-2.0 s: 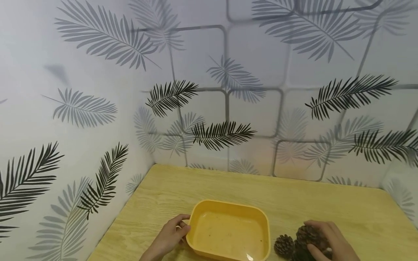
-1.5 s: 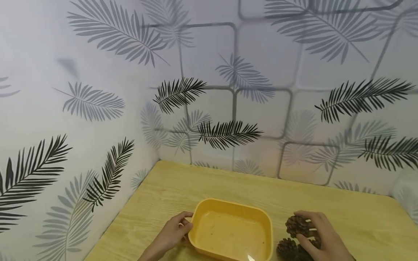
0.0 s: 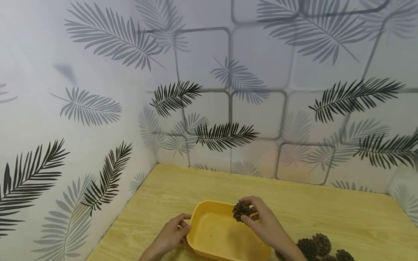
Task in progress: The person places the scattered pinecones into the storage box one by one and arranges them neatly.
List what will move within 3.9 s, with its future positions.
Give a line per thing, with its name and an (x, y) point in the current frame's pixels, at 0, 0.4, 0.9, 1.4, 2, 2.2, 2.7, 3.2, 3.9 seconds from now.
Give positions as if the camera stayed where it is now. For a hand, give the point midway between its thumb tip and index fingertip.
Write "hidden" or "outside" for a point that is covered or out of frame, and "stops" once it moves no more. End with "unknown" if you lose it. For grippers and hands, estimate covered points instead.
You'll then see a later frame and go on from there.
small brown pinecone: (242, 212) (235, 211) (223, 213) (216, 216) (212, 219) (210, 219) stops
right hand: (237, 201) (230, 201) (220, 204) (217, 206) (214, 211) (212, 211) stops

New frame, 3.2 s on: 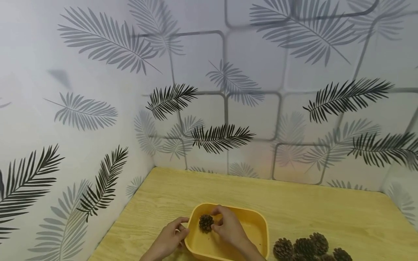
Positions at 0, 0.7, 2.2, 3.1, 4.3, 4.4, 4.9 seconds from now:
right hand: (211, 215) (210, 216) (221, 218) (237, 217) (262, 221) (265, 221) (280, 222)

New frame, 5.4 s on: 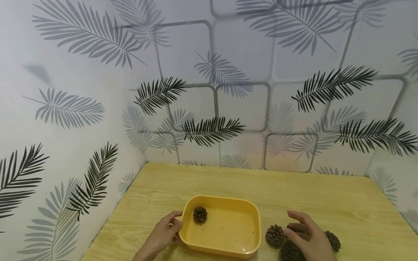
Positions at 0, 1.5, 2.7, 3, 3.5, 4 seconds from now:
large dark pinecone: (291, 252) (291, 252) (287, 256) (286, 257) (283, 255) (281, 249)
right hand: (280, 212) (280, 229) (273, 245) (273, 246) (270, 241) (269, 232)

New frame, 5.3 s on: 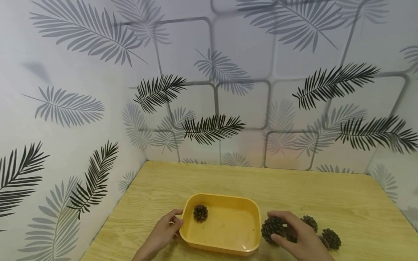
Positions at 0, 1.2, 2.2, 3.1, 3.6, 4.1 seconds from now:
large dark pinecone: (273, 230) (246, 228) (239, 225) (231, 223) (224, 223) (216, 225)
right hand: (263, 216) (240, 213) (233, 210) (225, 209) (219, 210) (211, 210)

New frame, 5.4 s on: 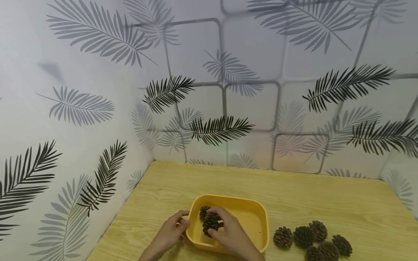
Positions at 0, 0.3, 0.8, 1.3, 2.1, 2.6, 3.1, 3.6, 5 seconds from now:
large dark pinecone: (211, 225) (208, 226) (203, 227) (202, 229) (198, 231) stops
right hand: (207, 214) (204, 215) (199, 217) (198, 220) (200, 221) (201, 219) (203, 217) (206, 216) (225, 211)

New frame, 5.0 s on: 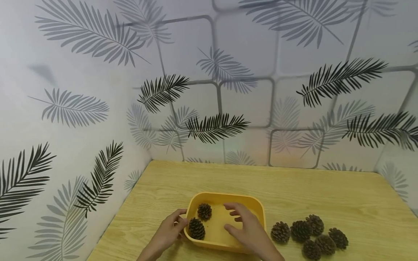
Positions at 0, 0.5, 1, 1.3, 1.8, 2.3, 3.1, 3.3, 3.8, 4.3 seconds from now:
right hand: (222, 208) (232, 206) (240, 204) (243, 204) (253, 204) (261, 204) (268, 206) (269, 207) (267, 212) (265, 216)

